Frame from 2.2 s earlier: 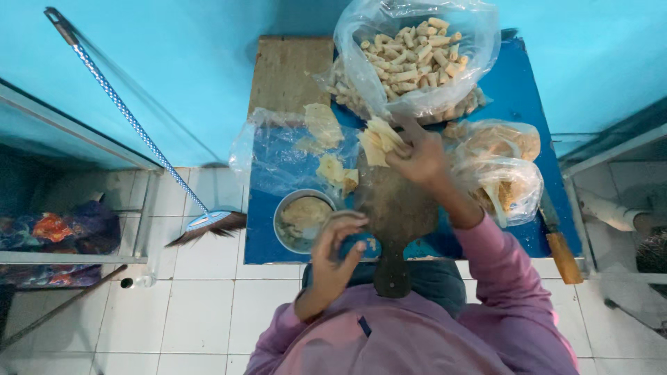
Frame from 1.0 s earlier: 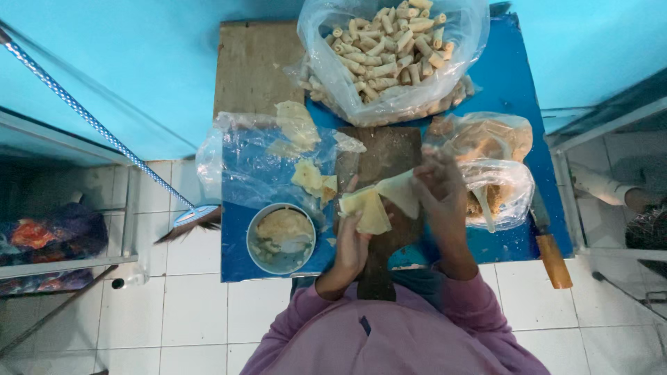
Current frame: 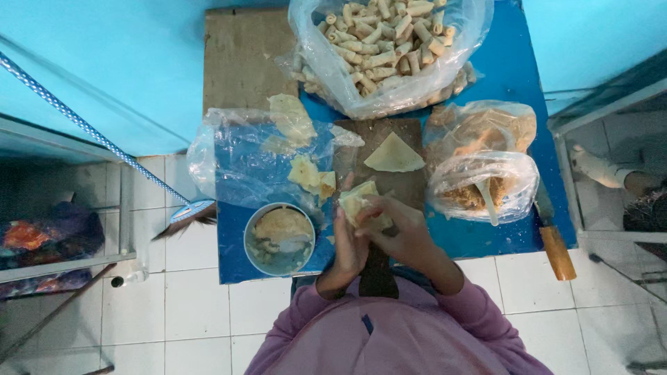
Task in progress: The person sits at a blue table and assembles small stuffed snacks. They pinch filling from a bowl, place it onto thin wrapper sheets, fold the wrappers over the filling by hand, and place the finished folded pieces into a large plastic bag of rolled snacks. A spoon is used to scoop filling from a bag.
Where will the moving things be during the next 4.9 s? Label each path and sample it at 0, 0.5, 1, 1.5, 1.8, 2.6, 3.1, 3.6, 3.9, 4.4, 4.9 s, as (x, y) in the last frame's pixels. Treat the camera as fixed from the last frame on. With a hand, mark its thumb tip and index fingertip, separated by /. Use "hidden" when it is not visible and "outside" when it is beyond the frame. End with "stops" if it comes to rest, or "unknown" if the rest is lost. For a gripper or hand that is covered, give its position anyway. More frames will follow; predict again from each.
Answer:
left hand: (341, 206)/(351, 175) (365, 214)/(356, 175) (356, 212)/(350, 173) (355, 213)/(350, 175) (356, 213)/(350, 176) (361, 210)/(352, 177) (351, 212)/(335, 177) (352, 212)/(336, 176) (351, 213)/(338, 177) (334, 214)/(342, 178) (323, 215)/(341, 177)
right hand: (362, 229)/(367, 201) (385, 213)/(386, 175) (404, 170)/(401, 144) (399, 180)/(398, 156) (372, 227)/(379, 199) (412, 174)/(433, 142) (399, 188)/(395, 168) (411, 160)/(403, 137) (412, 165)/(397, 128) (394, 176)/(395, 146) (360, 236)/(362, 218)

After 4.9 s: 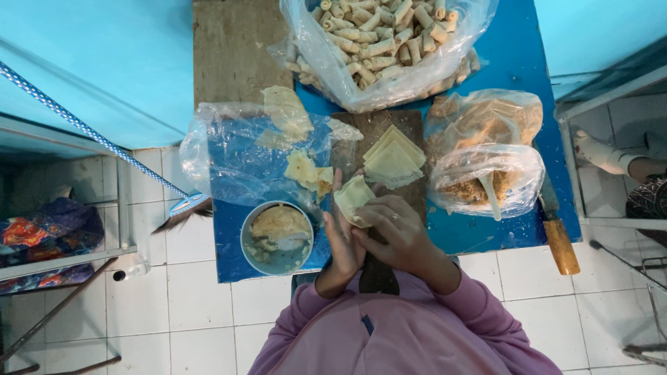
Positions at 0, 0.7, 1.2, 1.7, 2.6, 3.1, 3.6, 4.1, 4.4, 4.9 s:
left hand: (321, 211)/(339, 170) (342, 203)/(332, 171) (340, 205)/(328, 173) (326, 212)/(344, 171) (337, 204)/(326, 172) (335, 207)/(340, 169) (363, 210)/(350, 172) (369, 214)/(354, 173) (356, 209)/(346, 172) (346, 208)/(329, 171)
right hand: (359, 230)/(361, 212) (409, 172)/(405, 151) (394, 192)/(392, 176) (366, 228)/(373, 206) (397, 195)/(391, 177) (378, 216)/(388, 199) (374, 212)/(381, 186) (376, 213)/(382, 188) (410, 186)/(421, 166) (395, 199)/(394, 183)

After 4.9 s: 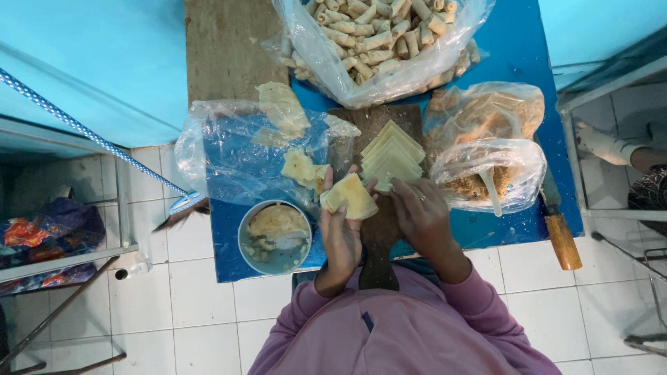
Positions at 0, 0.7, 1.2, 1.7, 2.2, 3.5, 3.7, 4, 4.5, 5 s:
left hand: (345, 205)/(327, 167) (331, 209)/(349, 168) (351, 202)/(342, 168) (339, 205)/(325, 169) (337, 206)/(324, 169) (334, 206)/(345, 168) (350, 211)/(345, 169) (363, 213)/(348, 169) (355, 205)/(342, 170) (340, 207)/(324, 170)
right hand: (394, 195)/(393, 179) (367, 229)/(379, 202) (410, 191)/(423, 175) (394, 202)/(399, 194) (392, 212)/(397, 195) (366, 212)/(375, 183) (370, 214)/(373, 193) (377, 209)/(383, 180) (410, 184)/(420, 166) (427, 185)/(436, 173)

